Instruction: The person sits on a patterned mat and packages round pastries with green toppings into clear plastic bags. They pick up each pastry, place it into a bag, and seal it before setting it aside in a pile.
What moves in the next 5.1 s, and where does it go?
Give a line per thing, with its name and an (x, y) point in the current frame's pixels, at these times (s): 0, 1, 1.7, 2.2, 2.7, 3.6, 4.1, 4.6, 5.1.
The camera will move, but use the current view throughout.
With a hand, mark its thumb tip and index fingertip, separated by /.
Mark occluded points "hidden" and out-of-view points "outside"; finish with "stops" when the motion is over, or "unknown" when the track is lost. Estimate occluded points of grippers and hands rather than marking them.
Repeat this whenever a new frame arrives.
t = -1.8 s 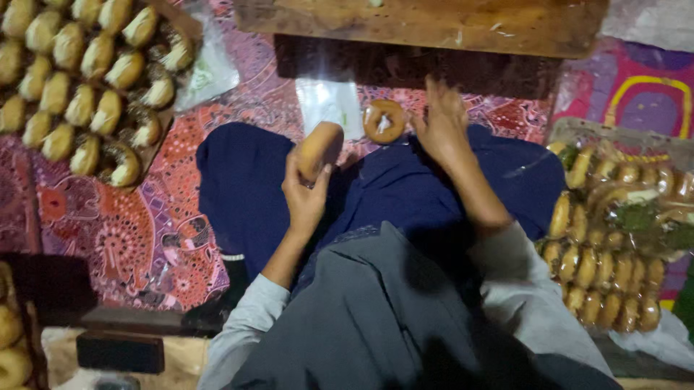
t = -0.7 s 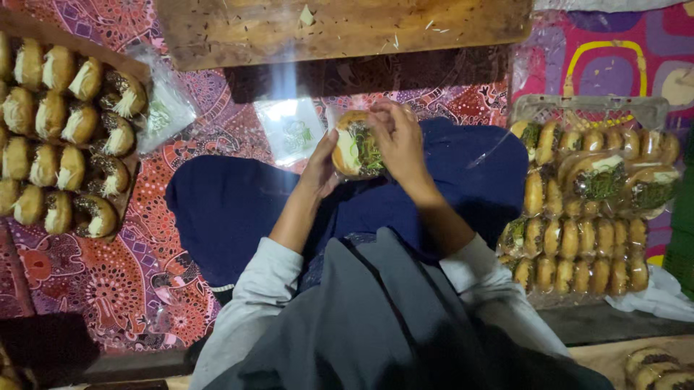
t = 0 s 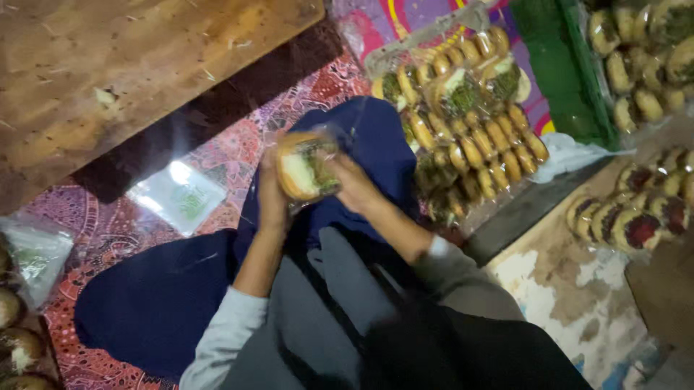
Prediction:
bagged donut with green label: (307, 167) (427, 134) stops
empty wooden board: (119, 70) (119, 70) outside outside outside outside outside stops
wooden tray of topped donuts: (16, 330) (16, 330) (16, 330) (16, 330) (16, 330) (16, 330) (16, 330) outside outside
left hand: (267, 158)/(285, 138) (87, 141)/(93, 132) (32, 56)/(35, 57) outside outside outside outside outside outside
right hand: (324, 152)/(310, 145) (358, 134)/(368, 105) (278, 0)/outside outside outside outside outside outside outside

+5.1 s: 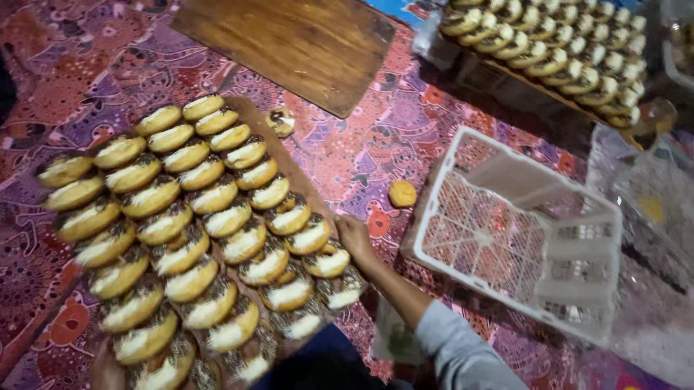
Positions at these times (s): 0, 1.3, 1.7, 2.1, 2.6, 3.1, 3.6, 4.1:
wooden tray of topped donuts: (201, 238) (493, 240) (553, 260) (555, 251) (566, 282) stops
chocolate and cheese donut: (65, 170) (404, 164) (413, 205) (400, 213) stops
chocolate and cheese donut: (74, 194) (420, 188) (440, 228) stops
clear plastic bag with green logo: hidden hidden hidden (378, 325) (375, 320) (400, 349) (401, 345) (389, 331)
left hand: (100, 319)/(116, 307) (382, 294)/(387, 299) (457, 323)/(461, 321) (383, 309)/(380, 300) (377, 319)/(382, 313) (402, 325)/(393, 291) (392, 322)/(392, 314) (378, 312)/(382, 311)
right hand: (339, 215)/(341, 225) (607, 262)/(588, 256) (615, 381)/(572, 346) (665, 330)/(608, 306) (585, 369)/(621, 354) (422, 334)/(420, 329) (423, 337)/(419, 327) (396, 323)/(396, 289)

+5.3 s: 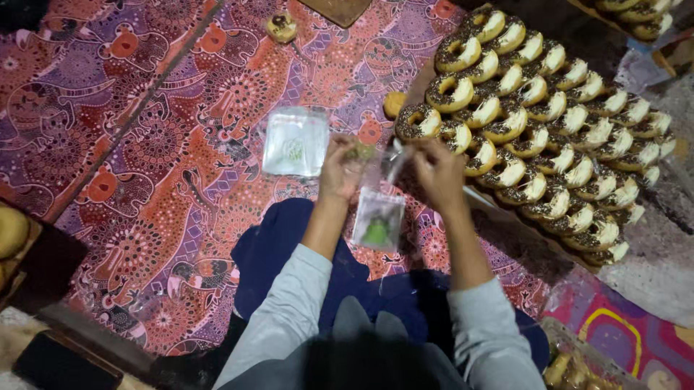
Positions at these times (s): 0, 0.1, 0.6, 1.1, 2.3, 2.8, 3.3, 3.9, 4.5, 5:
chocolate and cheese donut: (418, 125) (419, 128) (380, 171) (378, 157) (328, 247) (320, 255) (328, 234) (418, 261) (427, 260) (436, 258)
clear plastic bag with green logo: (365, 160) (353, 152) (344, 155) (371, 157) (329, 241) (320, 248) (328, 234) (418, 261) (427, 260) (436, 258)
clear plastic bag with green logo: (378, 221) (378, 221) (378, 221) (378, 221) (378, 221) (378, 221) (378, 221) (394, 219) (431, 202) (417, 161)
left hand: (351, 147)/(349, 140) (337, 142)/(341, 138) (326, 145)/(340, 131) (390, 199)/(356, 178) (311, 235)/(316, 231) (284, 225)/(307, 225) (305, 236)/(306, 245) (380, 219)/(384, 213) (411, 201)/(415, 192) (389, 151)/(384, 143)
right hand: (405, 159)/(417, 149) (410, 154)/(443, 124) (382, 198)/(406, 165) (377, 182)/(400, 145) (349, 219)/(347, 198) (338, 236)/(330, 232) (354, 233)/(357, 239) (425, 229)/(436, 223) (425, 208)/(430, 187) (438, 174)/(449, 164)

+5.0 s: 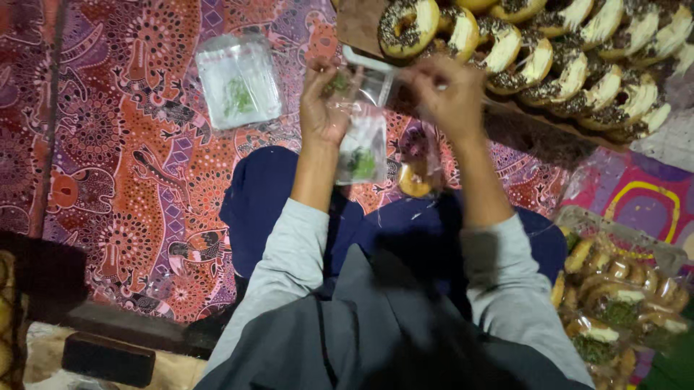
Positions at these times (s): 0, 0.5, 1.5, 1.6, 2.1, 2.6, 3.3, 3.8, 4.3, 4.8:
chocolate and cheese donut: (409, 27) (397, 121) (363, 98) (367, 107) (318, 180) (299, 231) (303, 225) (303, 204) (287, 189) (363, 185)
clear plastic bag with green logo: (356, 85) (324, 90) (360, 102) (363, 111) (317, 182) (296, 234) (301, 226) (302, 205) (286, 190) (363, 186)
left hand: (332, 67)/(324, 58) (294, 72)/(311, 57) (378, 149)/(356, 137) (373, 151)/(369, 145) (299, 186)/(302, 178) (280, 194)/(289, 189) (295, 201)/(299, 195) (290, 209)/(284, 194) (259, 209)/(265, 213) (341, 190)/(339, 192)
right hand: (400, 84)/(415, 62) (385, 133)/(420, 81) (370, 129)/(386, 88) (375, 126)/(390, 89) (339, 179)/(342, 161) (293, 207)/(274, 192) (303, 204)/(288, 185) (326, 206)/(320, 180) (322, 177)/(323, 181) (378, 167)/(381, 161)

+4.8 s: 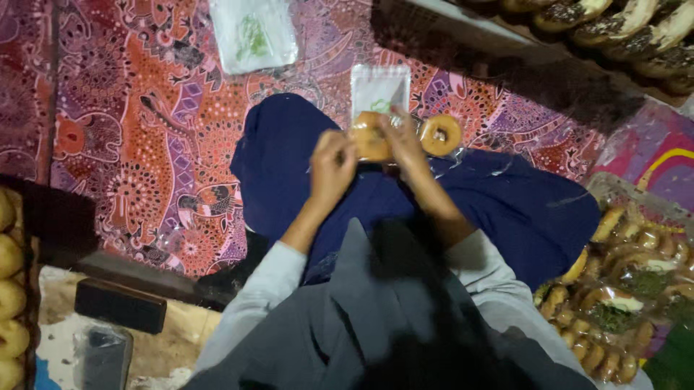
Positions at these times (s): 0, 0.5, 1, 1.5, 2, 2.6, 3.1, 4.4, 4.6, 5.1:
chocolate and cheese donut: (371, 138) (422, 135) (428, 136) (435, 136) (444, 137) stops
chocolate and cheese donut: outside outside outside outside outside (390, 47) (389, 36) (297, 180) (290, 167) (313, 173)
clear plastic bag with green logo: (371, 138) (422, 135) (428, 136) (435, 136) (444, 137) stops
clear plastic bag with green logo: (381, 91) (382, 98) (385, 94) (392, 36) (363, 15) (360, 15) (382, 47) (296, 180) (291, 162) (312, 169)
left hand: (348, 141)/(345, 143) (371, 99)/(377, 94) (363, 66)/(355, 38) (362, 50)/(352, 14) outside (310, 26)/outside (408, 86)/(343, 58) (283, 152)/(286, 143) (261, 158)/(264, 147) (263, 157)/(287, 150)
right hand: (387, 119)/(390, 112) (425, 104)/(454, 80) (407, 88)/(413, 61) (384, 99)/(396, 54) (462, 10)/outside (379, 96)/(423, 35) (387, 74)/(419, 27) (288, 146)/(275, 129) (336, 118)/(329, 92) (328, 150)/(317, 143)

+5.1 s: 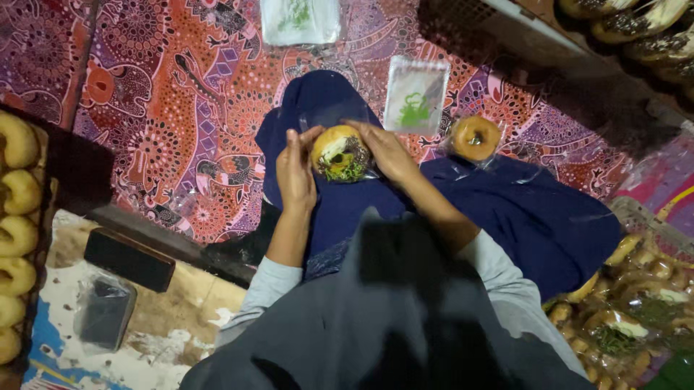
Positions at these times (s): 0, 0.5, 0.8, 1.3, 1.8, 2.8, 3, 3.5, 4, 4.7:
chocolate and cheese donut: (340, 154) (336, 143) (340, 132) (467, 130) (464, 137) (647, 362) (641, 344) stops
clear plastic bag with green logo: (340, 149) (336, 142) (339, 132) (465, 130) (462, 136) (646, 362) (641, 344) stops
clear plastic bag with green logo: (416, 96) (416, 96) (416, 96) (416, 96) (416, 96) (416, 96) (413, 99) (400, 98) (455, 90) (536, 45)
left hand: (293, 132)/(317, 128) (306, 140)/(305, 159) (317, 146)/(317, 160) (437, 123)/(425, 120) (454, 130)/(458, 117) (441, 99)/(446, 71) (422, 91)/(421, 73) (409, 83)/(409, 73) (460, 100)/(462, 61) (508, 47)/(507, 13)
right hand: (357, 133)/(346, 126) (365, 125)/(373, 135) (382, 130)/(387, 128) (479, 122)/(494, 115) (508, 121)/(506, 111) (654, 373)/(650, 373) (640, 365)/(646, 372) (614, 263)/(653, 256) (468, 97)/(467, 88) (495, 87)/(529, 42)

